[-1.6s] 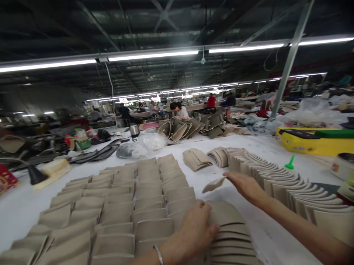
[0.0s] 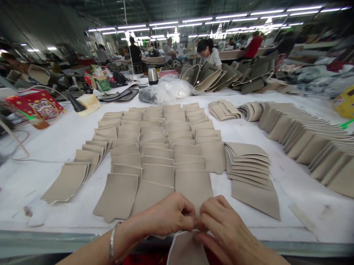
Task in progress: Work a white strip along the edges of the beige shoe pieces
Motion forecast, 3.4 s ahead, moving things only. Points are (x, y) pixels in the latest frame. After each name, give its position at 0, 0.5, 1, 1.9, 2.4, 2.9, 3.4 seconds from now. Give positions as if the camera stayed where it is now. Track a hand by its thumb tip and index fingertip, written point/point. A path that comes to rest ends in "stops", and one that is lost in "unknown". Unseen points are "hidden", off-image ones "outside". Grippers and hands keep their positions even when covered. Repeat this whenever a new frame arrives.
beige shoe piece: (188, 250) (185, 233) (189, 256) (191, 260) (198, 264) (200, 260) (209, 263)
left hand: (189, 225)/(189, 231) (182, 200)/(179, 204) (193, 220)/(191, 233) (184, 236)/(184, 246) (196, 238)/(188, 253) (195, 236)/(192, 249) (203, 239)/(201, 252)
right hand: (199, 228)/(201, 235) (199, 226)/(204, 233) (209, 244)/(211, 258) (199, 235)/(200, 246) (203, 238)/(208, 247) (224, 245)/(217, 235) (220, 241)/(213, 232)

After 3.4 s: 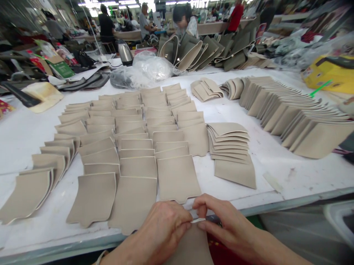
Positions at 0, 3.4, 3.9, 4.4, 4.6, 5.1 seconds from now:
beige shoe piece: (191, 247) (208, 92) stops
beige shoe piece: (227, 129) (227, 129) (227, 124) (224, 155) (193, 208) (185, 228)
right hand: (203, 222)/(195, 215) (227, 118)/(222, 111) (241, 125)/(232, 124) (232, 123)/(235, 133) (186, 188)/(191, 196) (180, 208)/(181, 211)

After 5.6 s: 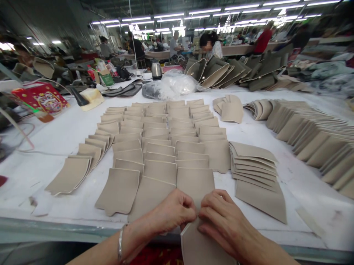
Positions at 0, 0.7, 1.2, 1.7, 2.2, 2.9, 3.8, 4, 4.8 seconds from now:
beige shoe piece: (204, 247) (209, 247) (209, 247) (195, 239) (193, 262) (195, 259) (206, 264) (211, 264) outside
left hand: (193, 217)/(193, 221) (196, 217)/(192, 221) (197, 221)/(193, 221) (194, 211)/(192, 214) (189, 256)/(189, 247) (186, 245)/(185, 243) (195, 248)/(202, 256) (195, 247)/(200, 256) (214, 253)/outside
right hand: (201, 218)/(202, 223) (203, 218)/(202, 220) (202, 222)/(205, 224) (206, 244)/(222, 255) (207, 243)/(209, 253) (205, 237)/(206, 245) (211, 248)/(213, 244) (222, 254)/(217, 234) (227, 261)/outside

